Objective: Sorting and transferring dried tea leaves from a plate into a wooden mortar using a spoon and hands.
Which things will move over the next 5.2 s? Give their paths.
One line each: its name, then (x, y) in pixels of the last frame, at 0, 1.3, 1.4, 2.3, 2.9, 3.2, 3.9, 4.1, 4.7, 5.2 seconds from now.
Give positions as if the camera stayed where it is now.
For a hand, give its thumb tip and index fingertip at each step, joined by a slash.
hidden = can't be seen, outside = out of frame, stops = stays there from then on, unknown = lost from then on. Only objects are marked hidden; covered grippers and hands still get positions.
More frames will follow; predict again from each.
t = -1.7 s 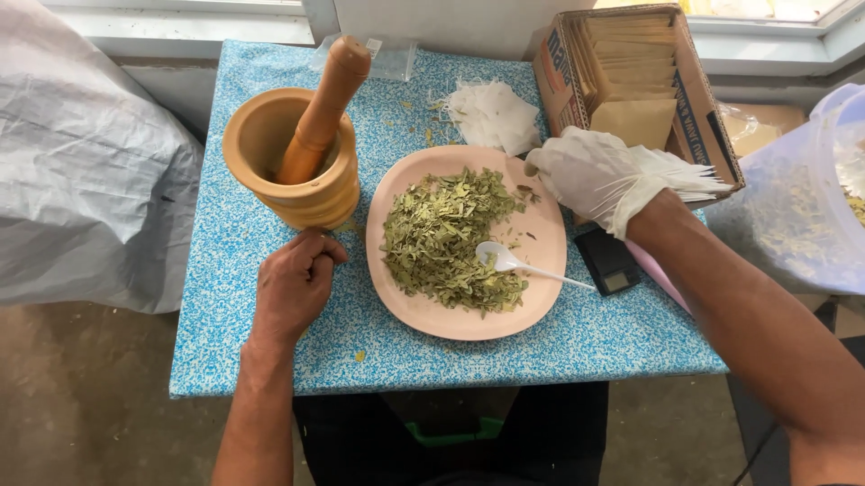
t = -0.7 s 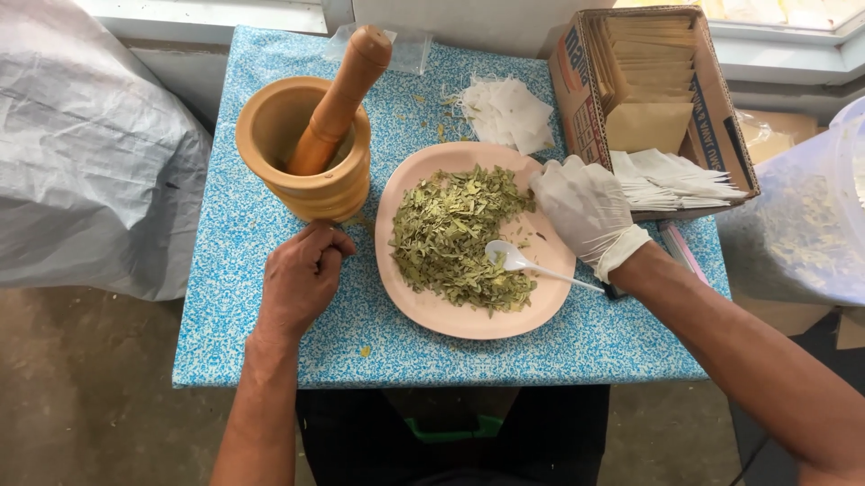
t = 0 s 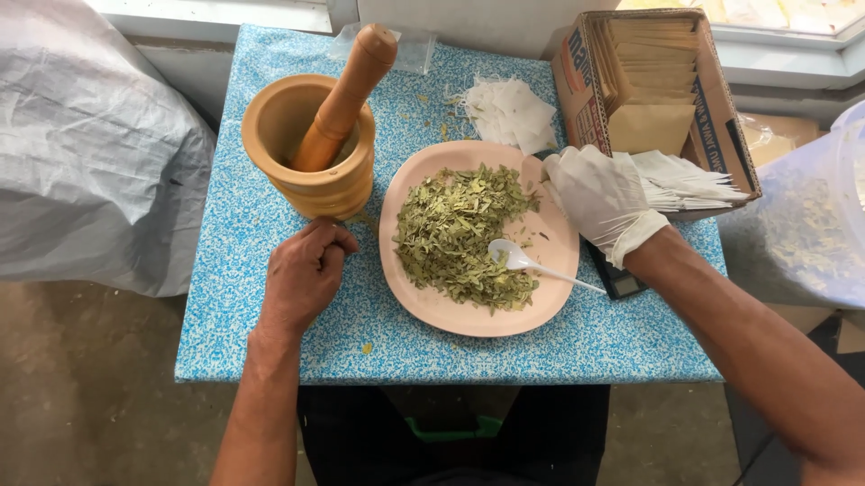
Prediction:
white plastic spoon: (531, 265) (531, 265) (531, 265) (531, 265) (531, 265) (531, 265) (548, 199) (542, 177) (512, 244) (479, 222)
left hand: (330, 242)/(353, 250) (334, 240)/(356, 249) (347, 242)/(367, 237) (392, 258)/(379, 203) (386, 253)/(377, 201) (376, 247)/(376, 206) (364, 243)/(380, 210) stops
right hand: (542, 180)/(562, 178) (564, 160)/(568, 174) (553, 165)/(562, 159) (458, 116)/(465, 126) (446, 108)/(434, 92) (530, 198)/(539, 198) (579, 186)/(592, 193) (560, 169)/(567, 176) (525, 236)/(530, 239) (502, 212)/(484, 217)

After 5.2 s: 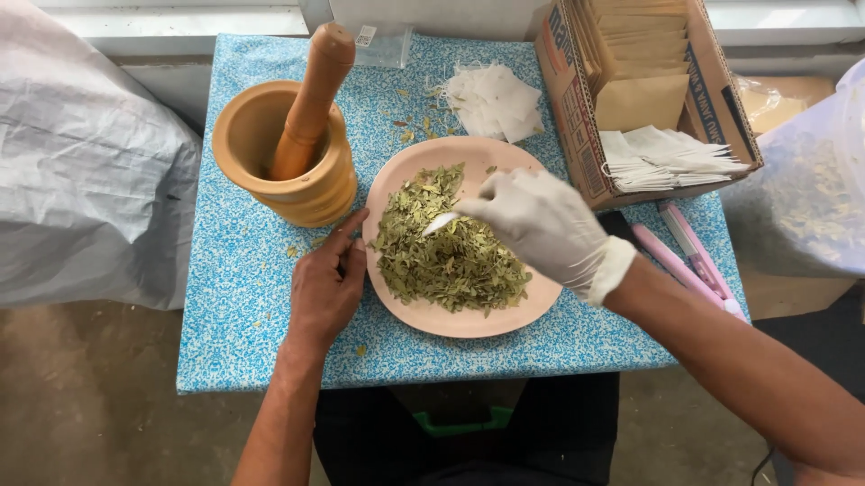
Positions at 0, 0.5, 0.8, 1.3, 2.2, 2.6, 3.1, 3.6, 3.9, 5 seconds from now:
white plastic spoon: (447, 219) (513, 227) (494, 224) (494, 224) (494, 224) (506, 229) (464, 160) (476, 221) (487, 248) (482, 192)
right hand: (484, 204)/(467, 211) (529, 232)/(528, 224) (506, 267)/(500, 248) (499, 235)/(502, 239) (456, 118)/(467, 118) (530, 238)/(546, 237) (483, 159)/(488, 148) (499, 212)/(498, 209) (531, 227)/(514, 235) (511, 191)/(511, 192)

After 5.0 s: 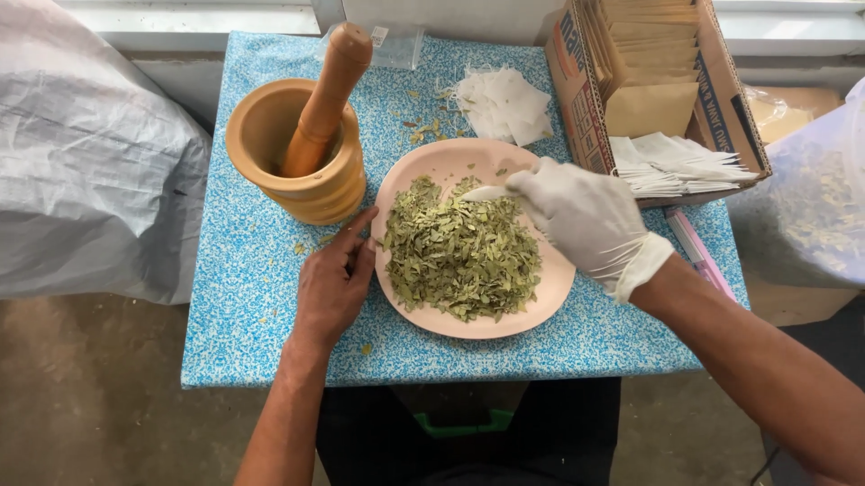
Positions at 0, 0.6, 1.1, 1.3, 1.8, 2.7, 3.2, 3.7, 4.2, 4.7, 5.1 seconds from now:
white plastic spoon: (495, 193) (537, 239) (555, 228) (541, 230) stops
right hand: (520, 193)/(520, 194) (565, 242)/(559, 228) (574, 236)/(577, 230) (566, 235)/(574, 243) (517, 230)/(511, 230) (483, 171)/(486, 164) (467, 146)/(470, 147) (460, 175)/(451, 191) (466, 153)/(458, 155) (520, 199)/(521, 188) (548, 238)/(563, 230)

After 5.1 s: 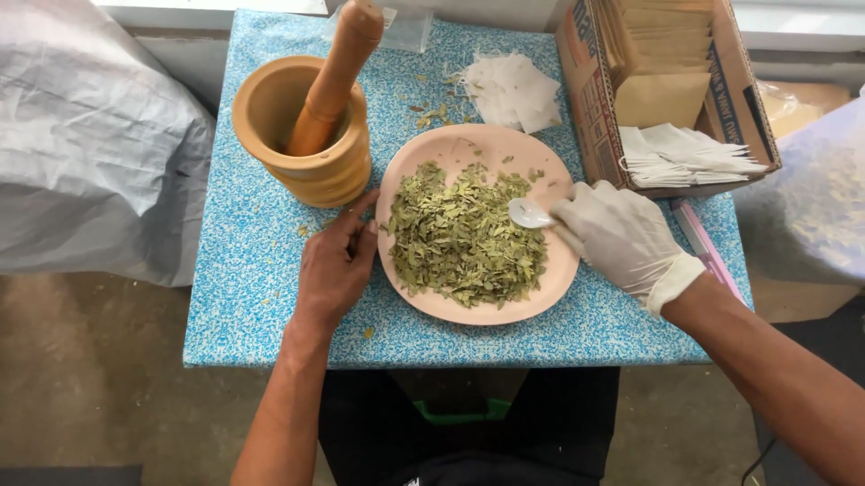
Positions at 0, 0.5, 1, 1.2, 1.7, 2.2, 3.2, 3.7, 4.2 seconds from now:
white plastic spoon: (541, 216) (578, 226) (520, 247) (508, 239) (520, 215) (529, 233) (541, 172) (512, 210) (470, 231)
right hand: (554, 227)/(568, 219) (636, 197)/(622, 225) (521, 243)/(520, 238) (518, 229)/(515, 221) (548, 201)/(551, 202) (542, 219)/(546, 226) (580, 153)/(576, 170) (527, 200)/(534, 214) (518, 211)/(485, 212)

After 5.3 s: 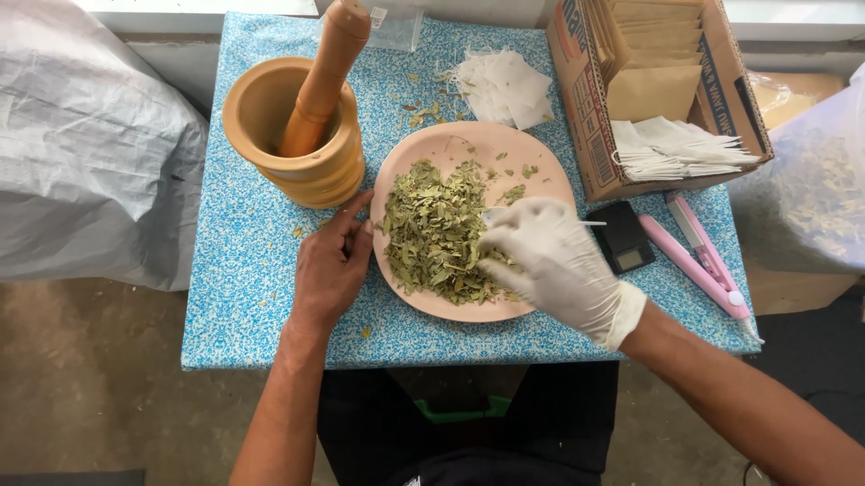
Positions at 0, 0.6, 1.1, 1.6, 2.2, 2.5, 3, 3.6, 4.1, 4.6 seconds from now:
white plastic spoon: (527, 219) (527, 219) (527, 219) (527, 219) (527, 219) (527, 219) (513, 215) (508, 279) (483, 246) (500, 222)
right hand: (481, 263)/(481, 248) (453, 267)/(459, 262) (478, 126)/(483, 121) (466, 125)/(464, 124) (419, 239)/(409, 224) (534, 207)/(536, 188) (551, 201)/(551, 205) (544, 260)/(545, 268) (515, 240)/(509, 236) (543, 210)/(530, 214)

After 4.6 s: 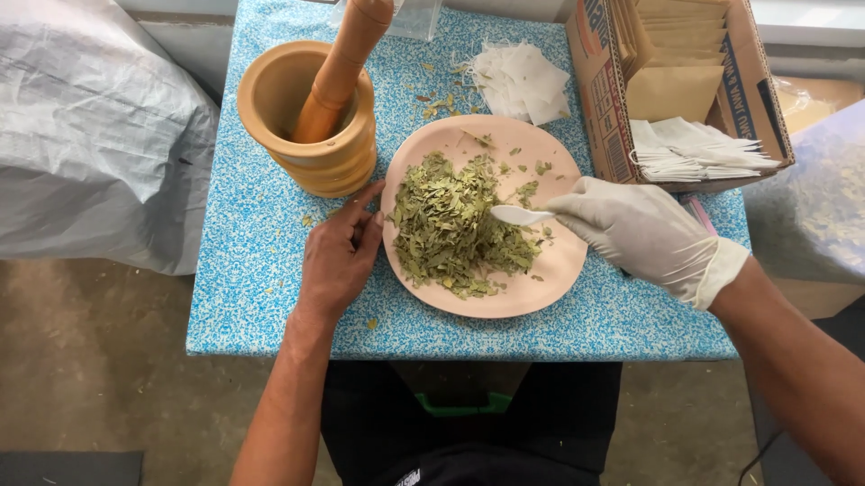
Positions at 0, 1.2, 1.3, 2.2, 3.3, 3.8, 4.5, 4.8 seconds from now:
white plastic spoon: (528, 216) (560, 213) (544, 221) (519, 199) (532, 239) (542, 202) (483, 177) (546, 188)
right hand: (559, 208)/(545, 211) (579, 202)/(569, 218) (544, 212)/(536, 227) (530, 191)/(512, 200) (541, 229)/(518, 238) (532, 203)/(516, 210) (504, 176)/(483, 186) (554, 188)/(545, 194)

